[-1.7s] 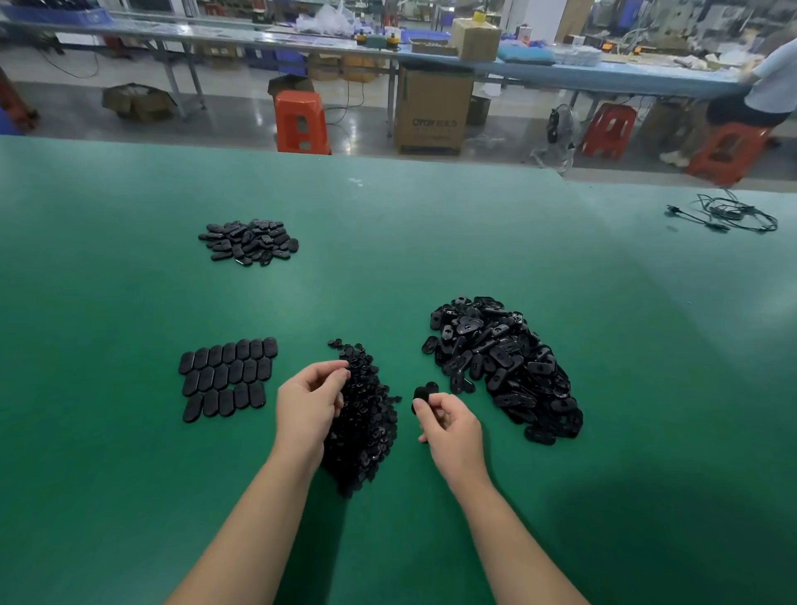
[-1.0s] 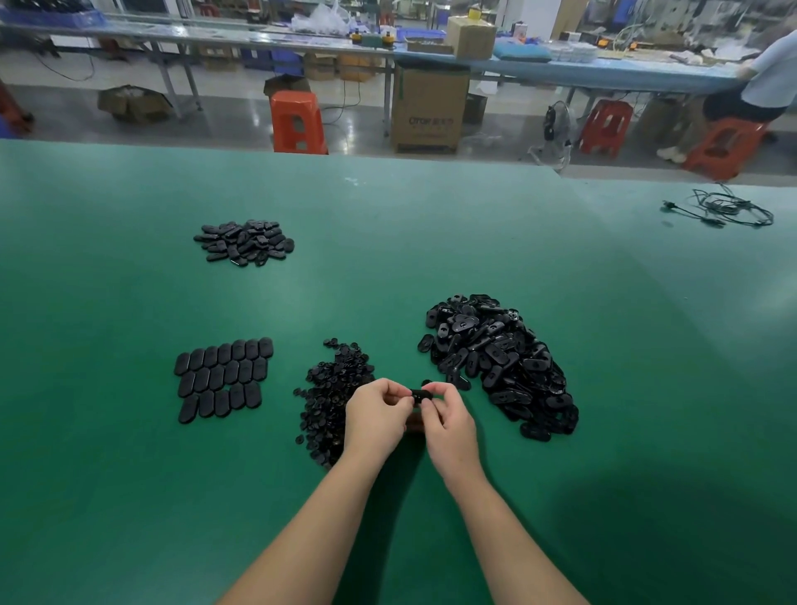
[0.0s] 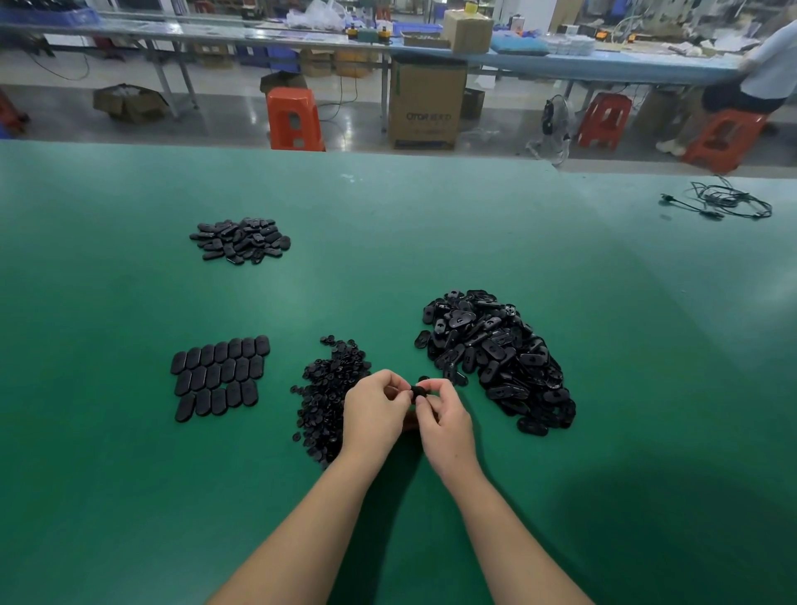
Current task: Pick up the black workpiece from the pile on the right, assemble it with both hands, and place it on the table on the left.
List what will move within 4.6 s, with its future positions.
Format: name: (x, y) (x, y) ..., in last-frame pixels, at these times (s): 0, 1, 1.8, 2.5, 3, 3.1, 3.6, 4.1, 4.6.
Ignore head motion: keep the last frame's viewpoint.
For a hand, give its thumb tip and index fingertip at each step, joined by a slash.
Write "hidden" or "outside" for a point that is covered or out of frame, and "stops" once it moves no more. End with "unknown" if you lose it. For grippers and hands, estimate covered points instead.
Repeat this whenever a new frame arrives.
black oval plastic workpiece: (418, 392) (421, 393) (412, 397) (280, 353) (282, 362) (277, 364) (270, 365) stops
black oval plastic workpiece: (423, 378) (423, 378) (423, 378) (423, 378) (423, 378) (423, 378) (423, 378) (421, 387) (413, 401)
left hand: (405, 393)/(410, 396) (412, 398)/(408, 402) (411, 400)/(414, 385) (280, 359)/(268, 363) (257, 382)/(273, 367) (251, 384)/(267, 369) (248, 381)/(262, 366) (290, 402)/(295, 390) (287, 402)/(291, 395)
right hand: (421, 401)/(417, 394) (422, 398)/(412, 391) (423, 391)/(414, 389) (419, 393)/(405, 393) (419, 392)/(405, 395) (419, 392)/(405, 396) (417, 392)/(405, 397) (422, 403)/(427, 379) (415, 407)/(418, 396)

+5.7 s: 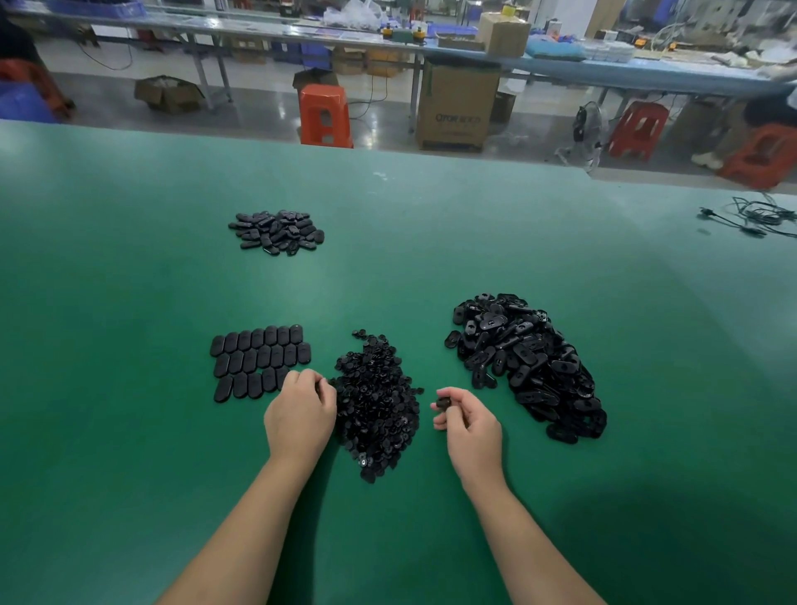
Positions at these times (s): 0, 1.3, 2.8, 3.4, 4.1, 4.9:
black oval plastic workpiece: (443, 403) (445, 387) (447, 392) stops
left hand: (319, 380)/(322, 392) (413, 383)/(417, 383) (435, 393)/(438, 395) (447, 393)/(437, 396) (446, 396)/(442, 398) (439, 397)/(446, 379)
right hand: (454, 407)/(436, 397) (445, 403)/(446, 387) (447, 401)/(439, 394) (449, 399)/(441, 389) (452, 399)/(446, 389) (457, 396)/(455, 376)

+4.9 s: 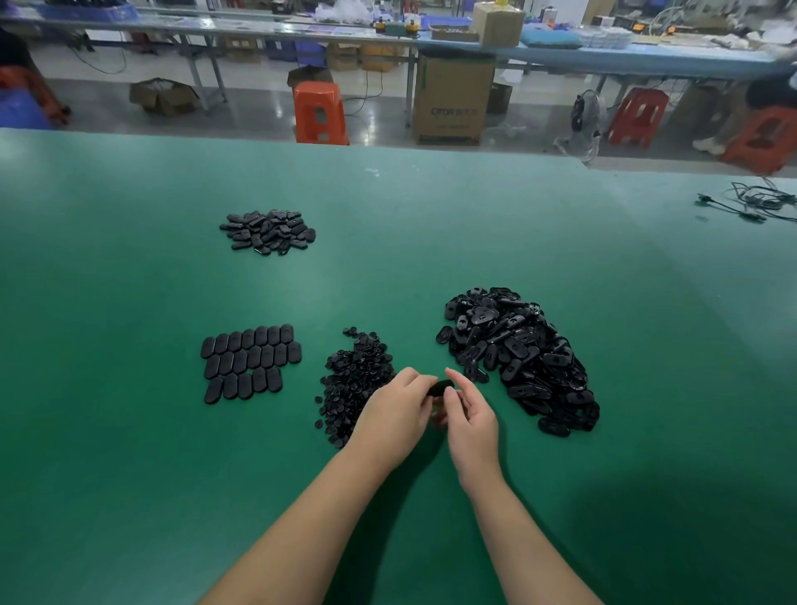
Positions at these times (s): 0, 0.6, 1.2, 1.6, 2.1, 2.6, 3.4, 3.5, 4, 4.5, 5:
black oval plastic workpiece: (440, 388) (296, 382) (293, 379) (289, 372) stops
black oval plastic workpiece: hidden hidden hidden hidden hidden hidden (465, 351) (454, 353) (439, 375) (428, 391) (427, 386)
left hand: (429, 393)/(436, 375) (292, 389)/(288, 390) (286, 393)/(289, 387) (285, 385)/(288, 386) (308, 393)/(315, 388) (308, 404)/(310, 405) (302, 403)/(302, 383) (301, 404)/(304, 386) (307, 399)/(309, 399) (304, 401)/(308, 391) (384, 381)/(386, 380)
right hand: (447, 391)/(445, 371) (449, 398)/(438, 387) (448, 399)/(437, 390) (448, 401)/(437, 391) (448, 401)/(437, 391) (444, 391)/(438, 384) (470, 357)/(464, 339) (459, 362)/(453, 351) (448, 371)/(437, 365) (434, 386)/(431, 385) (437, 386)/(428, 377)

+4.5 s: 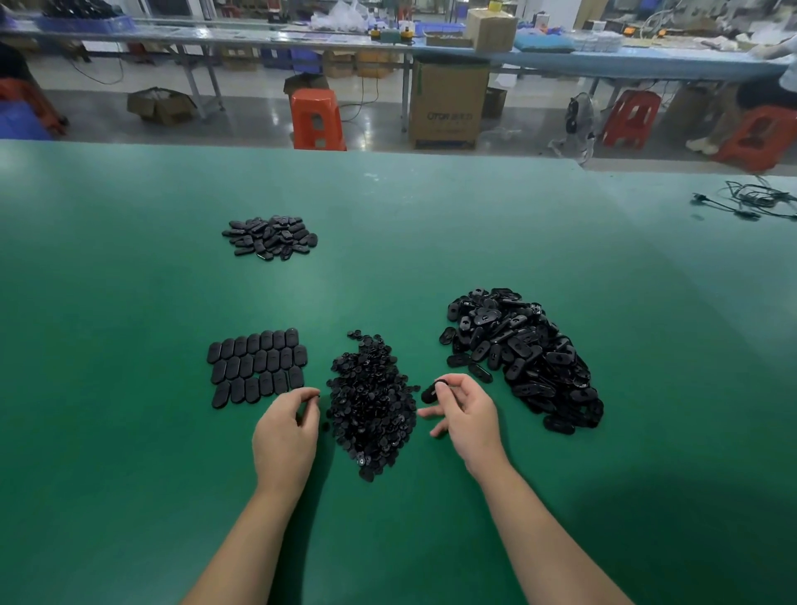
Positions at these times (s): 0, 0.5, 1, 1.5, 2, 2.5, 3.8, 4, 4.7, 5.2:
left hand: (311, 404)/(315, 394) (391, 383)/(392, 381) (425, 387)/(430, 386) (421, 385)/(429, 386) (422, 384)/(432, 385) (423, 384)/(432, 386) (435, 389)/(434, 392) (438, 391)/(437, 393) (432, 388)/(436, 389) (434, 388)/(440, 372)

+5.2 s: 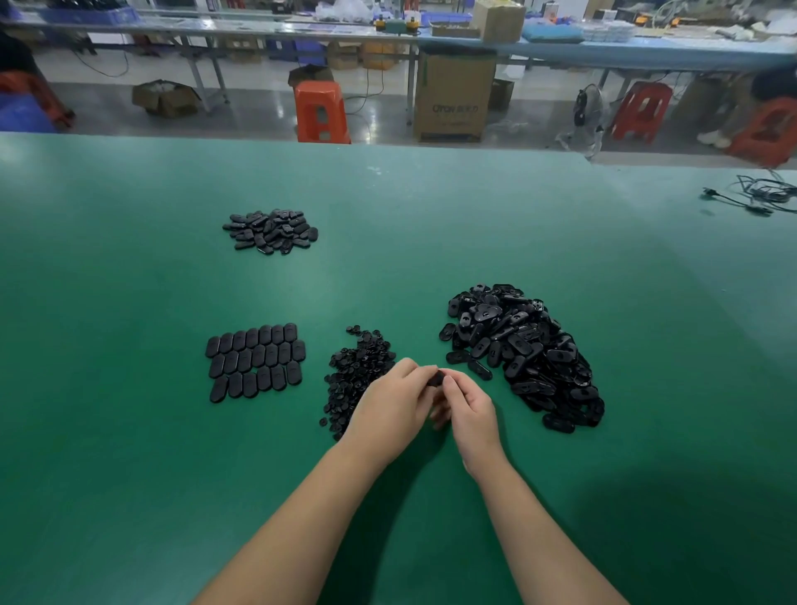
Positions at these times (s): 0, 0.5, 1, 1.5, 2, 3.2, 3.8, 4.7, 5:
black oval plastic workpiece: (436, 378) (373, 376) (314, 374) (306, 367) stops
black oval plastic workpiece: (479, 371) (479, 371) (479, 371) (479, 371) (479, 371) hidden (471, 384) (440, 380) (443, 380)
left hand: (431, 385)/(437, 369) (305, 376)/(303, 372) (318, 388)/(315, 406) (301, 388)/(307, 370) (299, 387)/(303, 374) (330, 393)/(328, 387) (320, 390)/(326, 385) stops
right hand: (446, 380)/(429, 376) (440, 384)/(429, 383) (438, 386)/(427, 386) (439, 387)/(427, 386) (438, 388)/(427, 387) (464, 375)/(466, 357) (473, 385)/(468, 373) (440, 393)/(446, 383) (443, 391)/(441, 382)

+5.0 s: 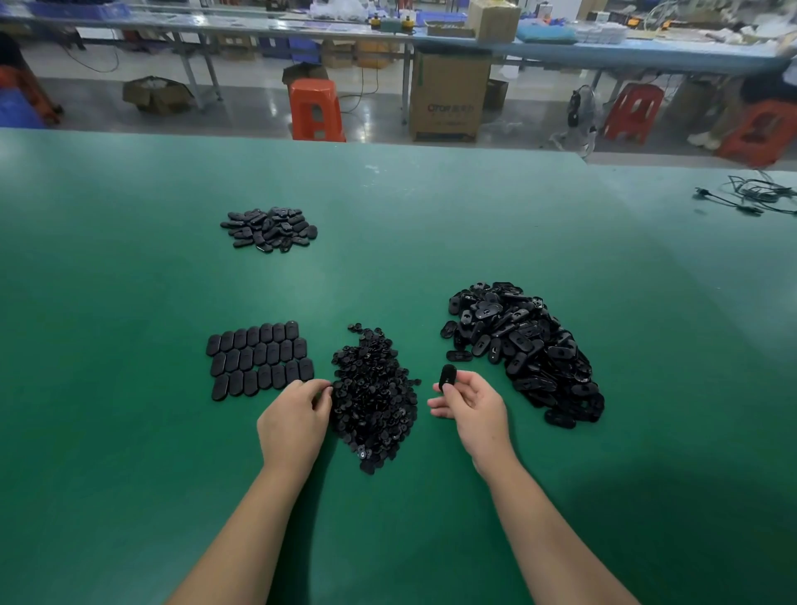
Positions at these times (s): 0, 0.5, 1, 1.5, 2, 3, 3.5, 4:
left hand: (323, 389)/(329, 389) (318, 380)/(321, 392) (379, 366)/(385, 358) (425, 382)/(426, 380) (435, 382)/(440, 385) (438, 388)/(444, 383) (439, 385)/(438, 387) (438, 387)/(437, 392)

